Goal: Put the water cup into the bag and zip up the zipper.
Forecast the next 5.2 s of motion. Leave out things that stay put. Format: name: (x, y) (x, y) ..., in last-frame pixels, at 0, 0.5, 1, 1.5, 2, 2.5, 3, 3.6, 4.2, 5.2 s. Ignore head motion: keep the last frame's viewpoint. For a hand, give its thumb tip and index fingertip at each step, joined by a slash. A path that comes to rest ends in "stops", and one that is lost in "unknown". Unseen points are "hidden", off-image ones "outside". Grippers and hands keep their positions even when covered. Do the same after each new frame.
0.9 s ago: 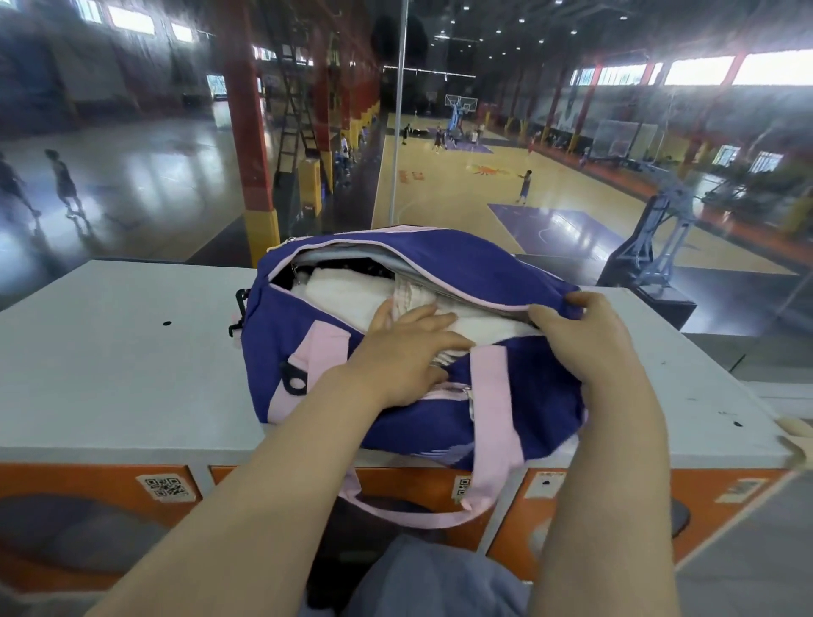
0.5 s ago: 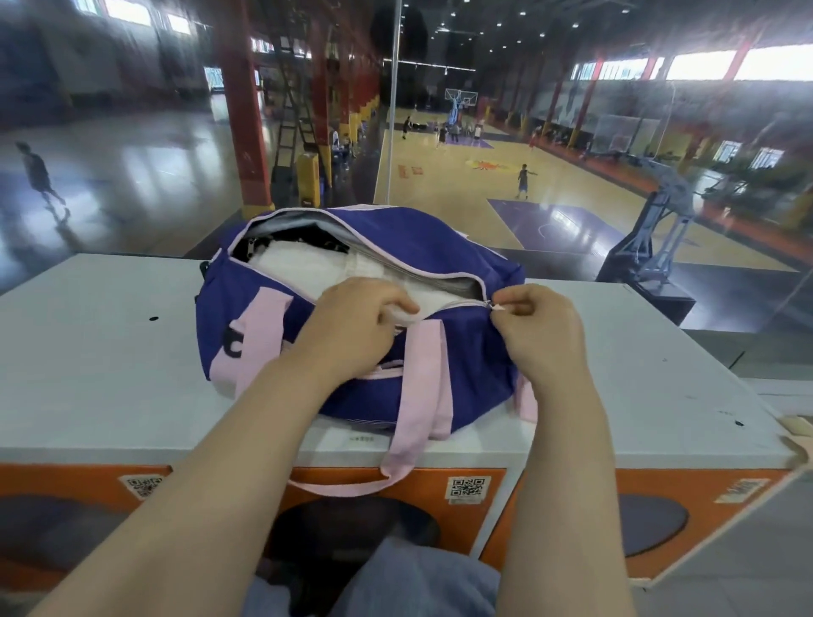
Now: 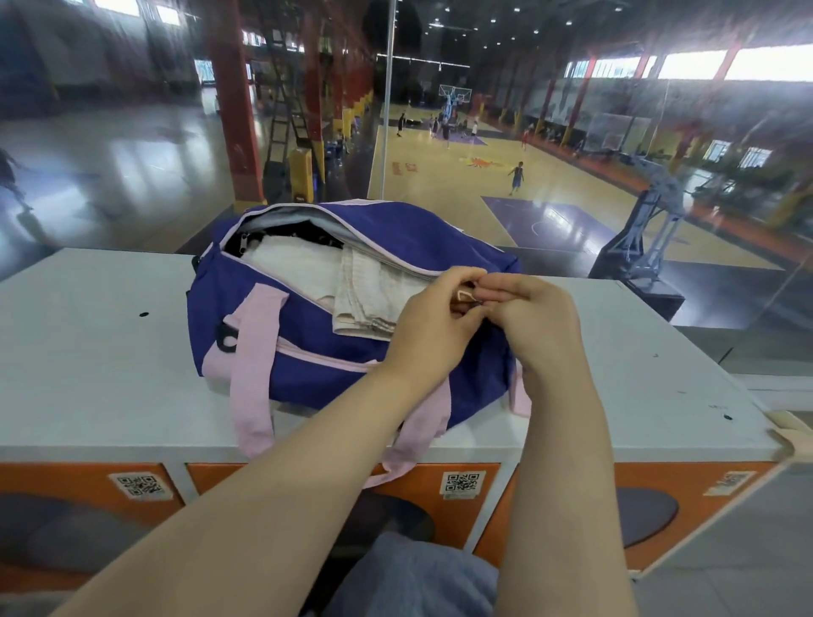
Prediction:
purple duffel bag with pink straps: (356, 312) (353, 312) (354, 311) (363, 310) (383, 311) (375, 317) (377, 317) (368, 314) (367, 313) (361, 309)
left hand: (480, 303)/(485, 276) (455, 292)/(453, 284) (415, 270)/(412, 263) (303, 251)/(298, 242) (223, 257)/(220, 246) (160, 263)/(151, 252) (247, 255)/(254, 243) (442, 366)/(427, 346) (439, 347)/(414, 335) (433, 328)/(437, 335)
right hand: (497, 315)/(478, 281) (477, 303)/(476, 293) (504, 296)/(504, 292) (545, 301)/(542, 293) (354, 290)/(348, 258) (364, 297)/(362, 280) (433, 310)/(411, 270) (435, 350)/(466, 379) (465, 359)/(470, 376) (457, 330)/(463, 342)

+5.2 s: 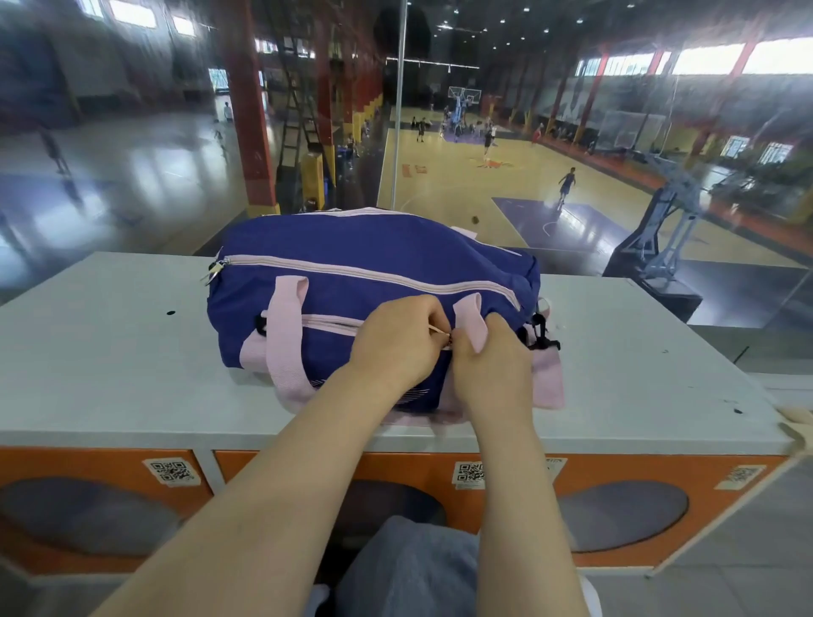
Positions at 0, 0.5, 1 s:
left hand: (444, 323)/(447, 330) (383, 300)/(393, 303) (278, 305)/(280, 305)

